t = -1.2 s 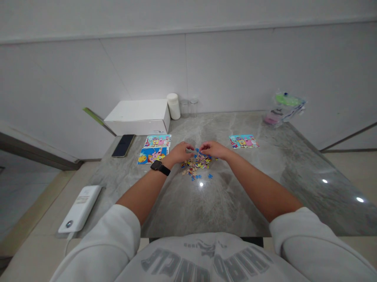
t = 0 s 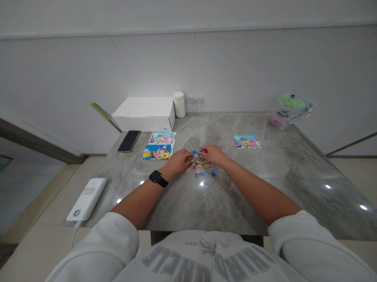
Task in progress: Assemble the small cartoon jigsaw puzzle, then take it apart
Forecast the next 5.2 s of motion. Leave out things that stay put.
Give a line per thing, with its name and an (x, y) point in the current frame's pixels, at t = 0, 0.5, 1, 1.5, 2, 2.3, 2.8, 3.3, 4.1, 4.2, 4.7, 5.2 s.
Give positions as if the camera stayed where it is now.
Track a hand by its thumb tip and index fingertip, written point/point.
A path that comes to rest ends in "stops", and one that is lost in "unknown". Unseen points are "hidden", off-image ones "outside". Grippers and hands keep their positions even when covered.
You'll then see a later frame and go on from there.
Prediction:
left hand: (191, 162)/(193, 159) (190, 159)/(191, 159) (197, 175)/(195, 165) (190, 159)/(189, 150) (194, 158)/(197, 156) (190, 152)/(191, 149) (200, 167)/(200, 160) (188, 161)/(190, 156) (186, 165)/(192, 160) (188, 164)/(193, 159) (191, 172)/(193, 169) (201, 182)/(200, 175)
right hand: (200, 153)/(199, 154) (201, 161)/(200, 161) (214, 164)/(213, 157) (212, 157)/(210, 156) (205, 158)/(204, 155) (205, 159)/(204, 155) (207, 168)/(208, 164) (205, 149)/(205, 146) (218, 154)/(217, 151) (216, 156)/(214, 153) (215, 174)/(212, 168) (207, 181)/(205, 175)

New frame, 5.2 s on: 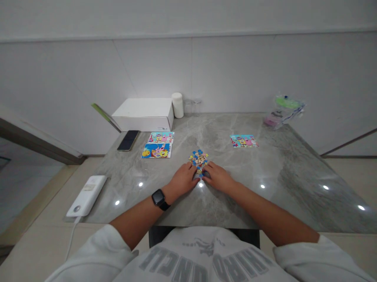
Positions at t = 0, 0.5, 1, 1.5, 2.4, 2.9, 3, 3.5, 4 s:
blue and yellow jigsaw puzzle pieces: (199, 160) (194, 146) (192, 140) (192, 137) stops
turquoise and pink cartoon jigsaw puzzle: (243, 141) (243, 141) (243, 141) (243, 141) (245, 142) (231, 156) (224, 160) (206, 164) (200, 174)
left hand: (198, 179)/(198, 173) (191, 152)/(192, 153) (182, 142)/(184, 141) (189, 145)/(190, 145) (191, 145)/(186, 142) (187, 143)/(186, 144) (187, 143)/(187, 143) (199, 165)/(194, 157) (192, 171)/(190, 164)
right hand: (204, 179)/(203, 173) (197, 155)/(195, 152) (206, 144)/(204, 141) (202, 143)/(201, 142) (249, 141)/(252, 139) (236, 158)/(239, 155) (228, 162)/(231, 158) (214, 163)/(213, 156) (209, 169)/(208, 164)

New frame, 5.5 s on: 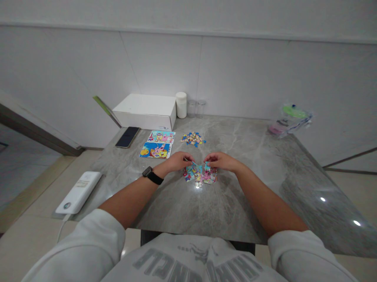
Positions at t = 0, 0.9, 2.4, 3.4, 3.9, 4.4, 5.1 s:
turquoise and pink cartoon jigsaw puzzle: (200, 173) (200, 172) (200, 174) (204, 176) (209, 176) (201, 172) (196, 169)
left hand: (191, 164)/(193, 164) (193, 159)/(194, 158) (191, 160)/(191, 157) (196, 170)/(198, 169) (206, 179)/(207, 176) (195, 162)/(200, 158) (184, 178)/(189, 169)
right hand: (207, 166)/(205, 164) (205, 161)/(201, 156) (198, 163)/(200, 161) (217, 179)/(215, 176) (211, 180)/(210, 175) (207, 174)/(208, 169) (204, 172)/(203, 168)

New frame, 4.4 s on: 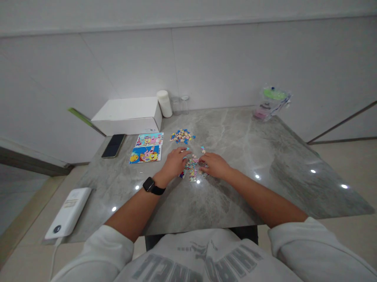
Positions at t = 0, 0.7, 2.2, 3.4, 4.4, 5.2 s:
turquoise and pink cartoon jigsaw puzzle: (193, 168) (188, 166) (182, 168) (181, 170) (182, 171) (192, 169)
left hand: (186, 159)/(191, 154) (178, 177)/(182, 168) (177, 165)/(172, 160) (180, 173)/(174, 170) (178, 177)/(178, 173) (179, 166)/(179, 167)
right hand: (201, 169)/(200, 163) (197, 168)/(196, 164) (178, 163)/(177, 164) (182, 165)/(179, 164) (185, 174)/(182, 168) (187, 163)/(186, 163)

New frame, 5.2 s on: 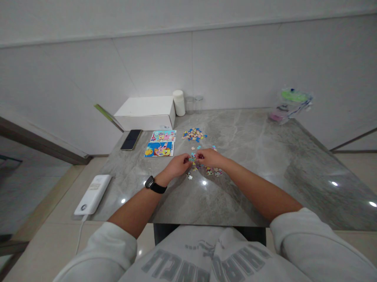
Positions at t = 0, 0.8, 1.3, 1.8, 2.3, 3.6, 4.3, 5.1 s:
turquoise and pink cartoon jigsaw puzzle: (203, 167) (205, 165) (207, 166) (208, 164) stops
left hand: (191, 163)/(191, 164) (191, 160)/(190, 158) (195, 169)/(196, 168) (195, 158)/(199, 159) (198, 154)/(200, 151) (200, 150)/(200, 151) (205, 169)/(207, 166) (207, 167)/(208, 165)
right hand: (198, 161)/(197, 161) (201, 156)/(200, 155) (205, 158)/(200, 156) (207, 154)/(203, 154) (207, 154)/(205, 153) (204, 151)/(204, 153) (213, 165)/(212, 160) (214, 168)/(212, 164)

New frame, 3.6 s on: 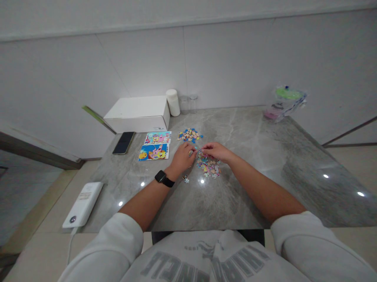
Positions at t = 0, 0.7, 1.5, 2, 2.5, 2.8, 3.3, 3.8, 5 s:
left hand: (196, 152)/(196, 153) (202, 171)/(204, 168) (204, 169)/(204, 167) (200, 165)/(203, 163) (196, 157)/(198, 154) (195, 156)/(197, 153) (195, 156)/(197, 156) (214, 170)/(213, 168) (185, 157)/(185, 152)
right hand: (200, 152)/(200, 154) (210, 167)/(209, 161) (211, 169)/(209, 165) (208, 170)/(207, 167) (201, 161)/(201, 160) (201, 156)/(201, 154) (211, 155)/(211, 155) (215, 169)/(215, 168) (217, 164)/(217, 160)

